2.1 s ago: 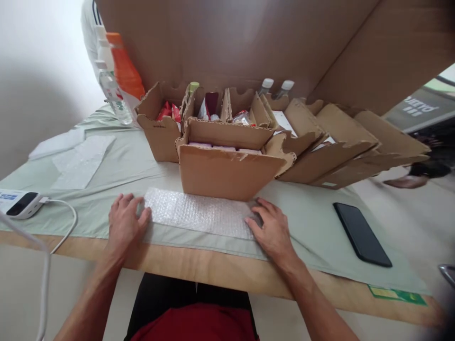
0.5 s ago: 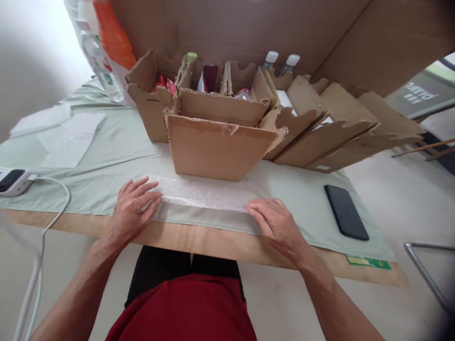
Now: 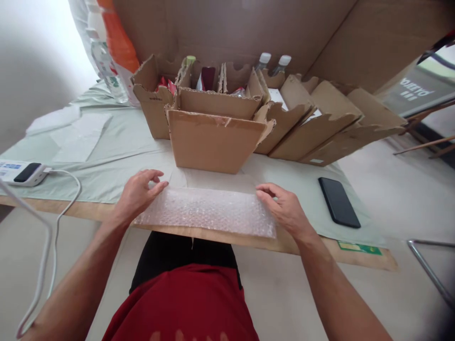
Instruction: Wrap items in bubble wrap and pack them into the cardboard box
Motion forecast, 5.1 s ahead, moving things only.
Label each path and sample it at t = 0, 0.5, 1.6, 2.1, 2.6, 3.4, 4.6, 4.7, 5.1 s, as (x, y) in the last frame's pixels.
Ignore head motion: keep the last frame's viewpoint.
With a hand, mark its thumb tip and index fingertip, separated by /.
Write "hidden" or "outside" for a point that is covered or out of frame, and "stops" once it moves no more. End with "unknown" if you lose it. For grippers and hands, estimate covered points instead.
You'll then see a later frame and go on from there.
clear bubble wrap sheet: (206, 210) (208, 210) (213, 202) (214, 203) (216, 202) (173, 199) (176, 197) stops
left hand: (163, 181)/(161, 177) (176, 218)/(177, 215) (162, 174)/(159, 162) (192, 213)/(196, 196) (168, 193)/(161, 180) (130, 153)/(136, 152) (129, 176)/(131, 176) (123, 180)/(131, 179) (154, 184)/(164, 185)
right hand: (263, 191)/(258, 194) (242, 221)/(234, 223) (263, 177)/(260, 176) (238, 204)/(237, 188) (256, 181)/(259, 181) (207, 205)/(210, 207) (244, 199)/(234, 202) (248, 201)/(235, 202) (206, 194)/(196, 192)

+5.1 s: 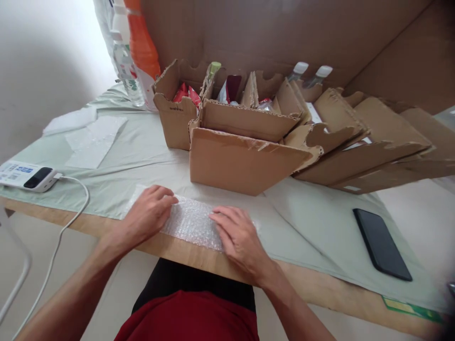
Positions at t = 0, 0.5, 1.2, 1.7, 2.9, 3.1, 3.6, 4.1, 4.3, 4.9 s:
clear bubble wrap sheet: (192, 222) (202, 226) (179, 232) (160, 198) (157, 186) (158, 188) (158, 195) (220, 220) (223, 222) (226, 228)
left hand: (165, 203)/(175, 204) (154, 197)/(162, 191) (168, 194)/(182, 180) (156, 228)/(165, 223) (154, 184)/(151, 165) (170, 190)/(171, 175) (162, 192)/(163, 178) (190, 207)/(191, 196) (201, 203)/(199, 200) (199, 208)/(193, 184)
right hand: (224, 223)/(212, 219) (251, 222)/(248, 222) (207, 271)/(197, 249) (201, 232)/(202, 198) (177, 198)/(175, 190) (178, 198)/(176, 193) (181, 202)/(181, 200) (265, 216)/(263, 213) (249, 218)/(254, 218) (261, 244)/(253, 232)

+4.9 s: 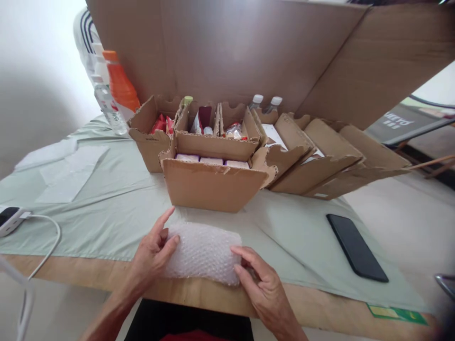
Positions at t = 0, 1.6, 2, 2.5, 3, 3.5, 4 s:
clear bubble wrap sheet: (203, 252) (225, 154) (212, 214) stops
open cardboard box with purple packs: (213, 177) (213, 177) (213, 177) (208, 221) (235, 230) (83, 199) (88, 165)
left hand: (176, 233)/(171, 207) (206, 146)/(189, 157) (169, 178)/(159, 160) (154, 232)/(146, 207) (182, 245)/(162, 199) (59, 226)/(13, 213) (102, 196)/(39, 188)
right hand: (239, 265)/(230, 252) (243, 157)/(254, 171) (253, 189)/(258, 174) (244, 240)/(254, 208) (267, 257)/(273, 234) (136, 190)/(147, 159) (131, 180)/(129, 171)

